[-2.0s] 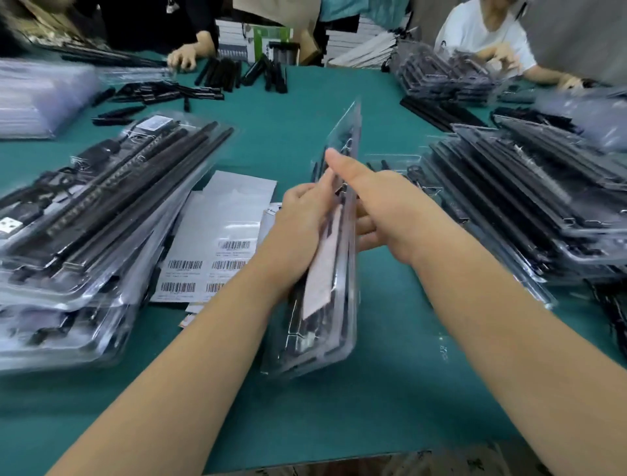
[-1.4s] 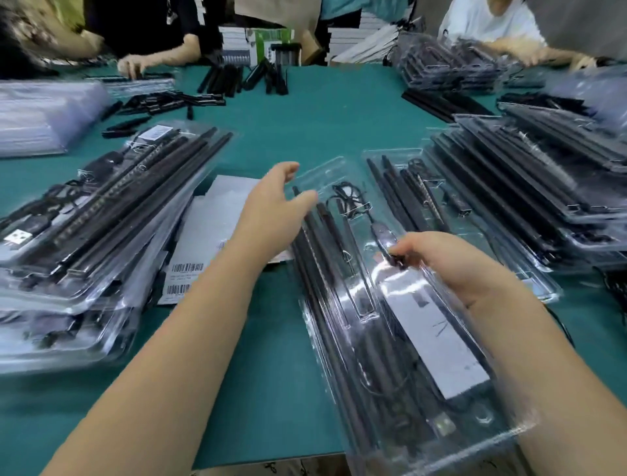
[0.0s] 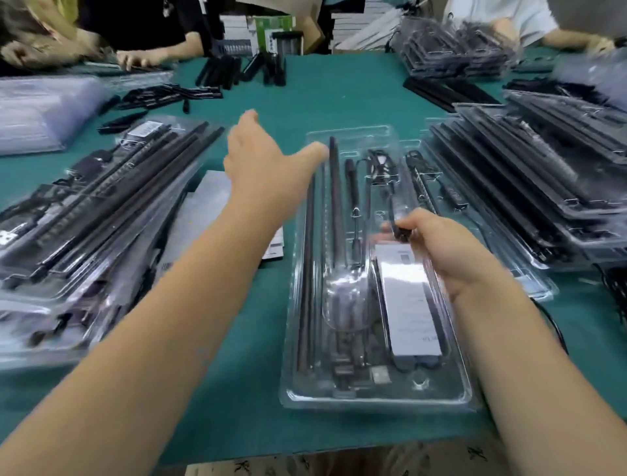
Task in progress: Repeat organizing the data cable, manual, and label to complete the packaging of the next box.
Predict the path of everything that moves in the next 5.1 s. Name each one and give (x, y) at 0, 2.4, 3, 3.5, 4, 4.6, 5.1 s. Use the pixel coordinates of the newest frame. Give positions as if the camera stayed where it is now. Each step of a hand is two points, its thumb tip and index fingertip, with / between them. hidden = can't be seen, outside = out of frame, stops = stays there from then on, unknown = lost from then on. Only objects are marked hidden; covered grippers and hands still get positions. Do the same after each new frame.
clear blister pack with black rods and manual: (367, 265) (73, 178) stops
clear blister pack with black rods: (456, 206) (456, 206) (435, 209) (334, 211) (320, 224) (313, 216) (313, 216)
black USB cable: hidden (427, 276) (472, 318) (368, 210) (396, 314) (391, 283) (280, 215)
left hand: (323, 143)/(252, 109) (191, 248)/(196, 214) (422, 238)/(415, 245) (325, 237)/(321, 242) (300, 240)/(288, 205) (365, 297)/(389, 306) (259, 191)/(286, 188)
right hand: (391, 222)/(382, 233) (284, 187)/(283, 199) (437, 212)/(435, 251) (338, 207)/(339, 236) (390, 343)/(403, 300) (374, 206)/(352, 208) (334, 393)/(308, 375)

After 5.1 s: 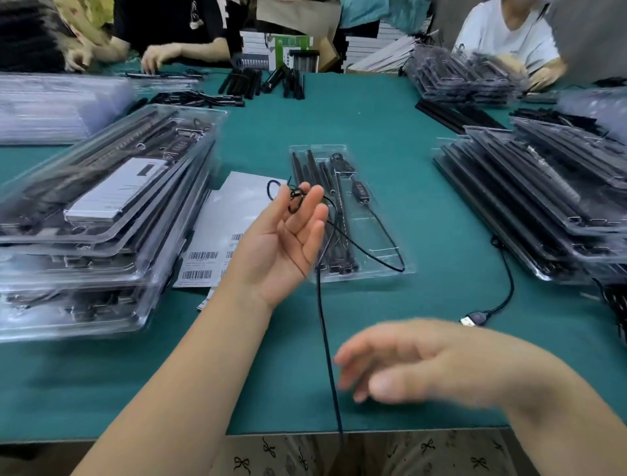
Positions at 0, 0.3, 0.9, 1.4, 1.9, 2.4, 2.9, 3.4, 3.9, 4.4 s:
black USB cable: (309, 211) (306, 207) (298, 213) (318, 221) (305, 231) (305, 243) (334, 237) (352, 239) (397, 226) (391, 219)
left hand: (293, 188)/(317, 187) (289, 186)/(314, 195) (304, 209)/(310, 233) (332, 218)/(319, 205) (280, 172)/(298, 202) (332, 191)/(303, 219) (378, 253)/(344, 251) (359, 187)/(381, 200) (385, 248)/(377, 267) (381, 228)/(383, 249)
right hand: (358, 370)/(331, 356) (316, 410)/(323, 357) (430, 139)/(410, 157) (417, 217)/(406, 226) (351, 262)/(350, 256) (336, 273)/(333, 269) (343, 268)/(342, 265) (341, 243)/(339, 230) (417, 194)/(408, 205) (400, 197)/(390, 207)

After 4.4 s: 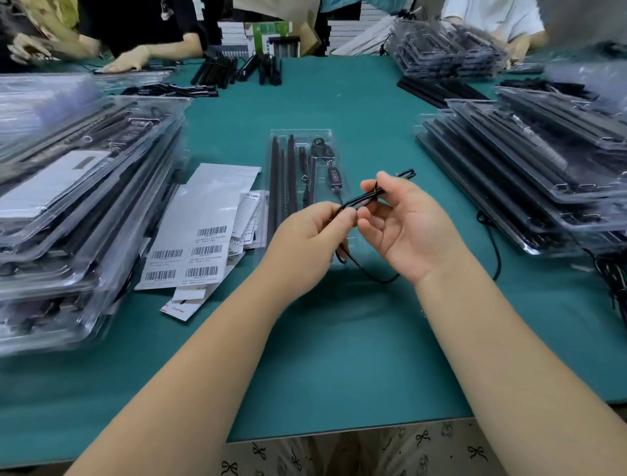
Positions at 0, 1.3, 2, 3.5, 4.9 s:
black USB cable: (364, 199) (338, 197) (307, 228) (333, 232) (296, 236)
left hand: (353, 210)/(357, 233) (324, 189)/(345, 191) (321, 197)/(333, 204) (366, 244)/(358, 247) (320, 189)/(291, 213)
right hand: (373, 175)/(362, 186) (367, 188)/(340, 209) (306, 237)/(319, 245) (346, 202)/(349, 206) (355, 189)/(353, 203)

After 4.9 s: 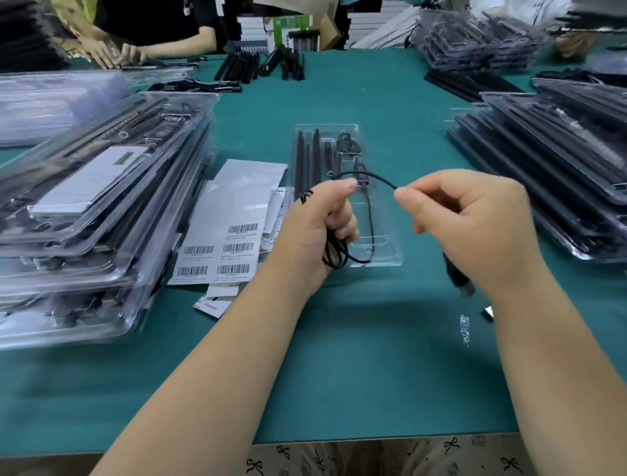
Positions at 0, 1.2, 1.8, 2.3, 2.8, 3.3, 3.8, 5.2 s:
black USB cable: (333, 236) (347, 228) (330, 218) (346, 211) (353, 212) (411, 216) (414, 209) (386, 224)
left hand: (360, 187)/(328, 211) (388, 199)/(352, 212) (356, 183)/(341, 201) (369, 186)/(372, 168) (376, 192)/(365, 175) (385, 254)/(378, 212) (375, 217)/(379, 191) (382, 221)/(386, 197)
right hand: (399, 187)/(396, 202) (380, 216)/(381, 206) (344, 242)/(349, 230) (348, 259)/(350, 249) (343, 252)/(343, 257) (406, 217)/(405, 220) (409, 203)/(413, 212) (364, 233)/(410, 181)

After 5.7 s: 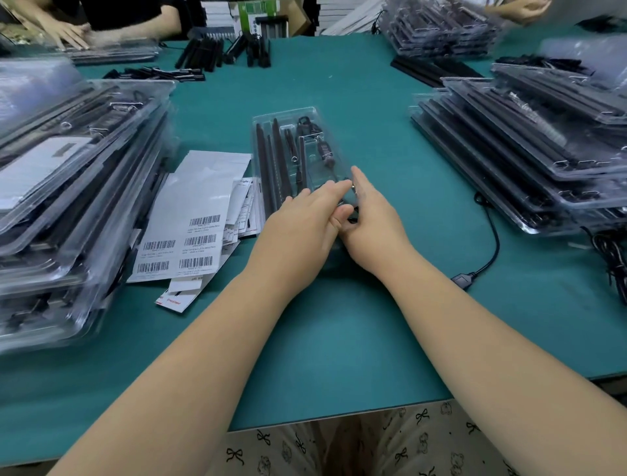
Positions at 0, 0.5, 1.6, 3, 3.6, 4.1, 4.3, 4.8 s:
clear blister pack with black rods: (302, 172) (301, 172) (298, 175) (298, 178) (298, 176) (302, 176) (303, 180) (305, 185)
black USB cable: (349, 208) (344, 200) (336, 202) (329, 206) (334, 199) stops
white barcode label sheet: (185, 227) (185, 227) (185, 227) (185, 227) (185, 227) (185, 227) (185, 227) (164, 222)
left hand: (343, 206)/(346, 182) (344, 226)/(330, 186) (335, 223)/(327, 183) (330, 226)/(307, 221) (344, 225)/(333, 185) (351, 234)/(339, 192) (342, 216)/(334, 209) (205, 197)/(228, 189)
right hand: (337, 213)/(352, 164) (344, 214)/(371, 150) (340, 186)/(351, 182) (323, 217)/(341, 197) (338, 209)/(345, 193) (362, 211)/(354, 192) (354, 212)/(352, 208) (378, 181)/(367, 182)

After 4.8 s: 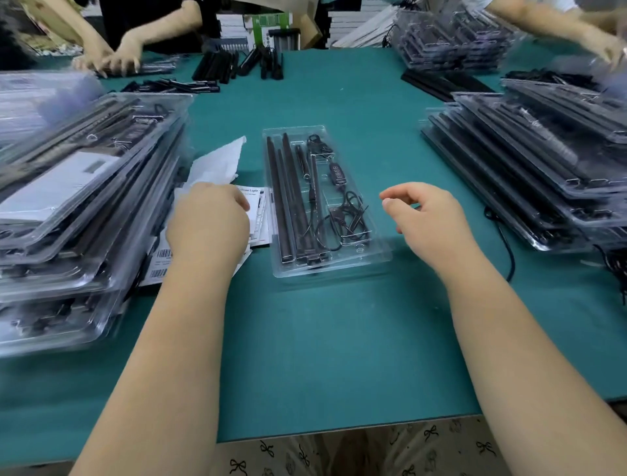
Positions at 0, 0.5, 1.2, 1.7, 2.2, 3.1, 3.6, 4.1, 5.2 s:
clear blister pack with black rods: (315, 198) (315, 198) (313, 192) (314, 192) (314, 191) (312, 191) (313, 191) (315, 191) (320, 186)
white barcode label sheet: (178, 231) (172, 253) (195, 245) stops
small white folded manual: hidden (264, 160) (402, 202) (364, 224) (356, 204) (348, 218) (349, 215) (349, 213) (353, 201)
left hand: (218, 207)/(240, 199) (240, 169)/(240, 178) (380, 246)/(351, 219) (365, 220)/(349, 200) (374, 230)/(350, 218) (361, 244)/(357, 207) (364, 250)/(355, 205) (365, 254)/(356, 211) (370, 247)/(358, 201)
right hand: (387, 195)/(377, 196) (386, 193)/(376, 195) (403, 205)/(414, 180) (365, 229)/(366, 203) (358, 214)/(360, 225) (349, 220)/(354, 214) (348, 228)/(354, 210) (382, 223)/(367, 209) (357, 231)/(368, 242)

